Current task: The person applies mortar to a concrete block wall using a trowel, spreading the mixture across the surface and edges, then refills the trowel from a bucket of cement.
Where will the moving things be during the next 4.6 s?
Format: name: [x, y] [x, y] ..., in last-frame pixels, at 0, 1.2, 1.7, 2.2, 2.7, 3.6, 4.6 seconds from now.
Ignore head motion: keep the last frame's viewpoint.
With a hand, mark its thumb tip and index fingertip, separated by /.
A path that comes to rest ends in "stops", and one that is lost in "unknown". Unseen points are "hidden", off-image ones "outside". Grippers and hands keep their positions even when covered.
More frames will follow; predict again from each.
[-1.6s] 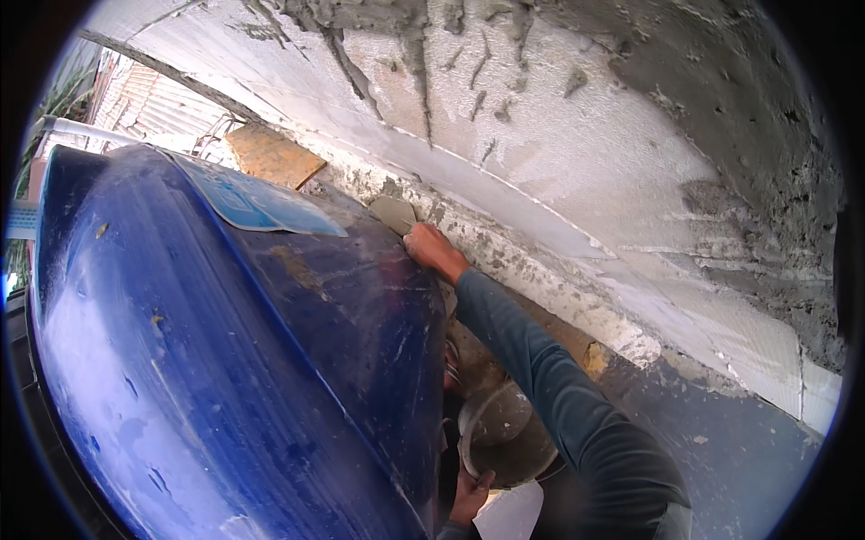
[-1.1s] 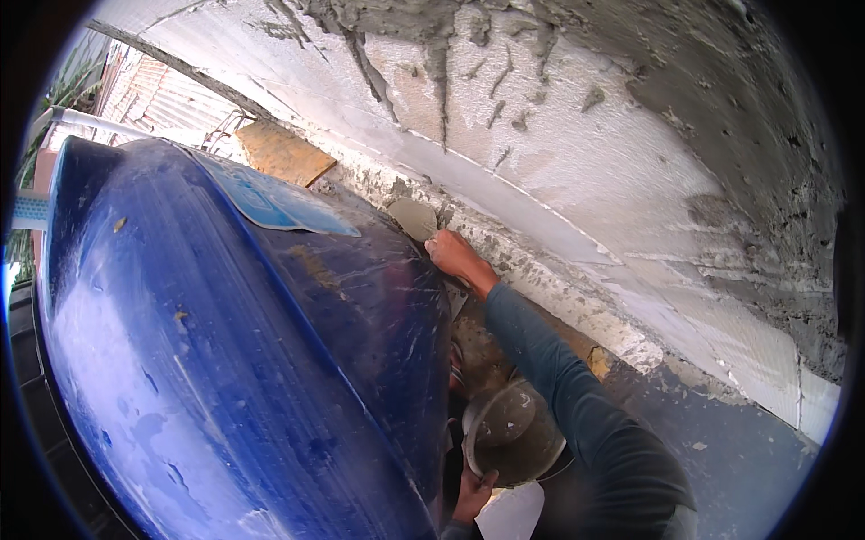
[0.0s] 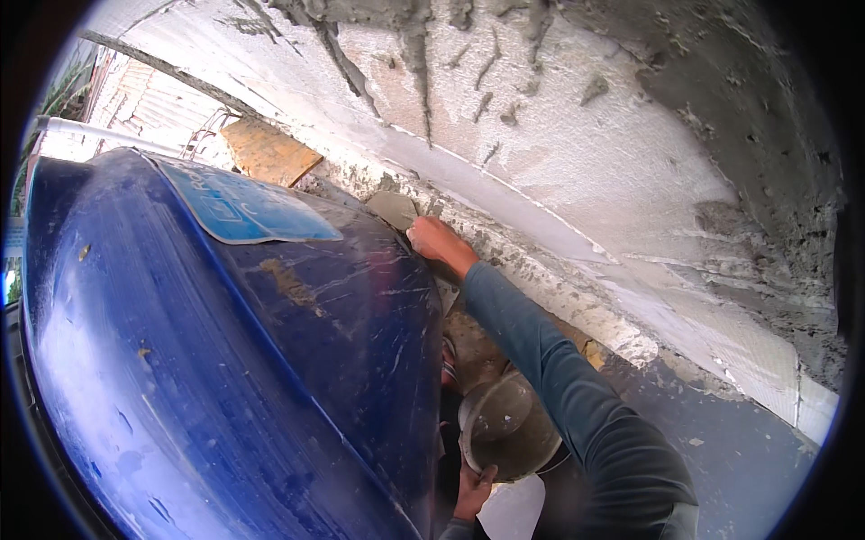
steel trowel with wooden handle: [397, 213] [414, 229] [405, 227] [429, 246] [456, 261] [465, 258] [692, 515]
gray mortar bucket with wire handle: [510, 428] [513, 423] [510, 421] [510, 418] [509, 420] [508, 420] [627, 522]
left hand: [497, 465]/[481, 439] [499, 461]/[480, 434] [497, 461]/[480, 435] [495, 460]/[478, 434] [494, 463]/[475, 434] [491, 464]/[471, 432] outside/[518, 535]
right hand: [410, 236]/[418, 236] [424, 245]/[431, 249] [414, 241]/[426, 249] [445, 266]/[453, 277] [472, 281]/[476, 293] [486, 289]/[485, 297] [707, 530]/[707, 522]

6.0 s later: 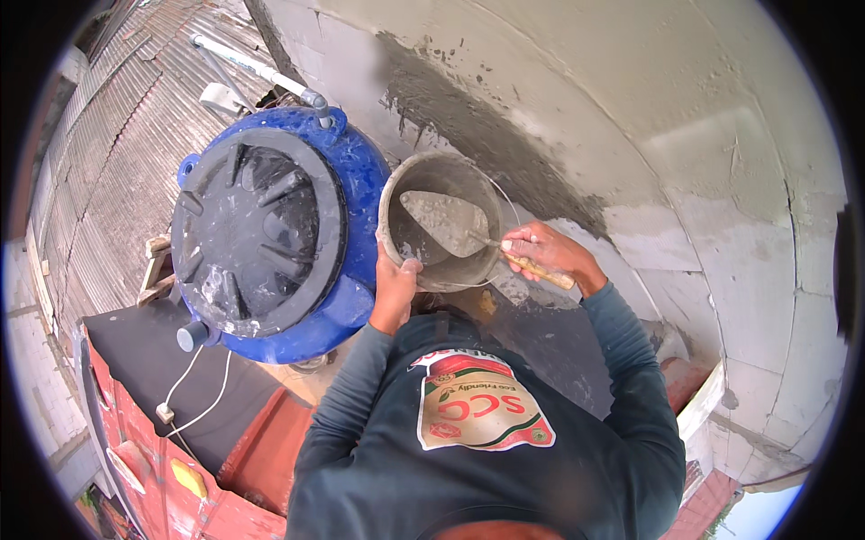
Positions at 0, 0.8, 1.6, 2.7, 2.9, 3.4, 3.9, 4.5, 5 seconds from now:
steel trowel with wooden handle: [459, 229] [471, 206] [406, 52] [397, 103] [403, 115] [410, 123] [433, 95] [404, 98] [559, 135]
gray mortar bucket with wire handle: [438, 224] [460, 249] [459, 260] [460, 262] [454, 271] [454, 268] [455, 254] [439, 268] [454, 256]
left hand: [415, 265]/[398, 227] [440, 270]/[419, 238] [442, 283]/[422, 258] [436, 280]/[424, 252] [434, 282]/[422, 252] [433, 282]/[426, 250] [427, 275]/[421, 244] [418, 283]/[418, 252] [419, 280]/[419, 246]
right hand: [503, 245]/[513, 261] [512, 223]/[518, 244] [442, 73]/[430, 95] [407, 141]/[418, 139] [405, 140]/[413, 137] [406, 142]/[416, 137] [432, 124]/[442, 122] [405, 133]/[417, 125] [536, 198]/[552, 189]

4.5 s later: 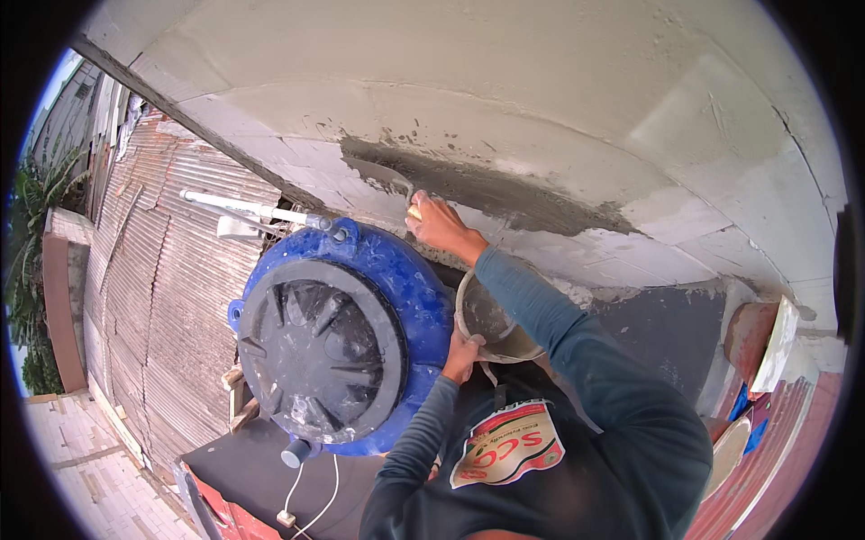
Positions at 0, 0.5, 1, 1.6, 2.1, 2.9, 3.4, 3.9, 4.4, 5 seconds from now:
steel trowel with wooden handle: [396, 184] [545, 163] [539, 267] [344, 174] [440, 183] [531, 257] [532, 277] [556, 322] [554, 315] [560, 303]
gray mortar bucket with wire handle: [496, 319] [505, 304] [504, 290] [499, 323] [504, 316] [517, 291] [526, 300] [544, 320] [545, 315] [553, 319]
left hand: [482, 340]/[471, 311] [481, 338]/[470, 307] [488, 332]/[469, 302] [491, 364]/[470, 337] [486, 359]/[471, 331] [500, 328]/[480, 298] [516, 336]/[481, 304] [527, 355]/[500, 319] [524, 354]/[498, 318] [540, 353]/[519, 315]
right hand: [412, 216]/[419, 202] [550, 235]/[562, 217] [576, 295]/[578, 276] [368, 186]/[373, 193] [474, 195]/[472, 205] [555, 279]/[555, 271] [557, 285]/[558, 287] [579, 313]/[582, 308] [587, 326]/[588, 324] [583, 304]/[586, 300]

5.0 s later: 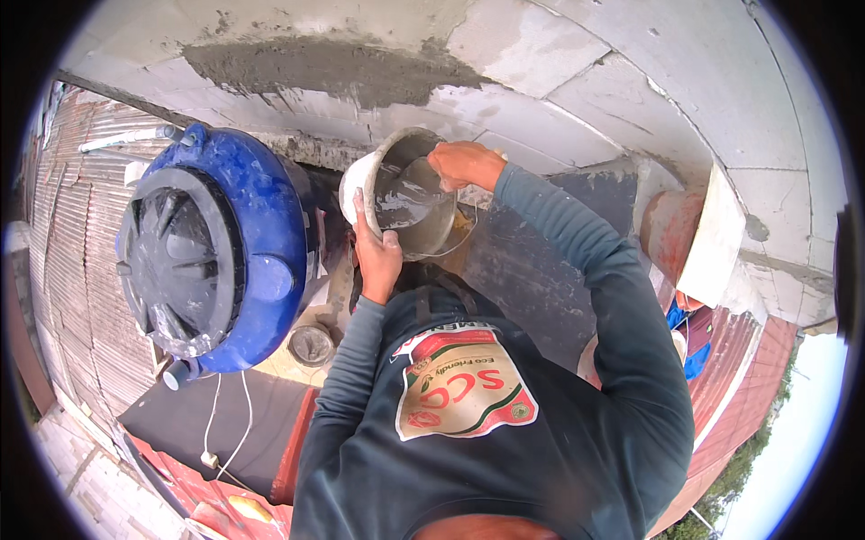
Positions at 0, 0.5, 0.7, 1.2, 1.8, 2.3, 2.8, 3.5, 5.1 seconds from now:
steel trowel with wooden handle: [420, 181] [416, 211] [424, 193] [463, 150] [455, 157] [500, 107] [421, 219] [434, 202] [345, 314]
gray mortar bucket with wire handle: [401, 194] [405, 197] [414, 195] [423, 177] [423, 171] [418, 179] [398, 238] [387, 278] [365, 337]
left hand: [389, 235]/[358, 191] [385, 239]/[357, 194] [385, 233]/[366, 199] [408, 205]/[388, 184] [406, 195]/[382, 175] [401, 208]/[381, 185] [384, 272]/[369, 254] [379, 304]/[367, 296] [377, 363]/[357, 360]
right hand: [449, 182]/[453, 178] [452, 217]/[458, 222] [464, 203]/[469, 208] [500, 147]/[505, 161] [477, 187]/[483, 170] [503, 131]/[513, 121] [444, 240]/[451, 233] [445, 211]/[448, 217] [364, 315]/[362, 304]

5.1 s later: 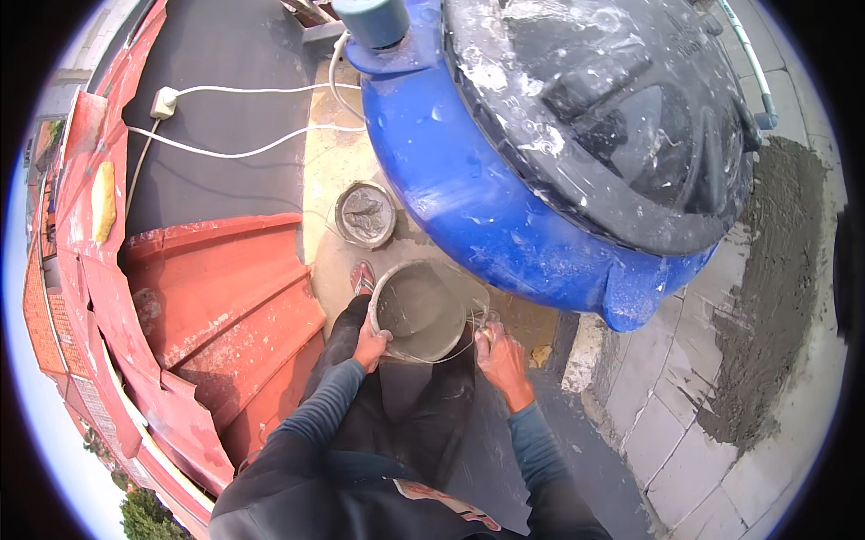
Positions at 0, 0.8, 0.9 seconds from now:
steel trowel with wooden handle: [469, 302] [381, 220] [381, 220]
gray mortar bucket with wire handle: [419, 310] [327, 282] [327, 282]
left hand: [389, 336]/[381, 303] [317, 313]/[304, 302] [318, 313]/[304, 302]
right hand: [479, 335]/[489, 324] [386, 229]/[396, 234] [385, 229]/[395, 235]

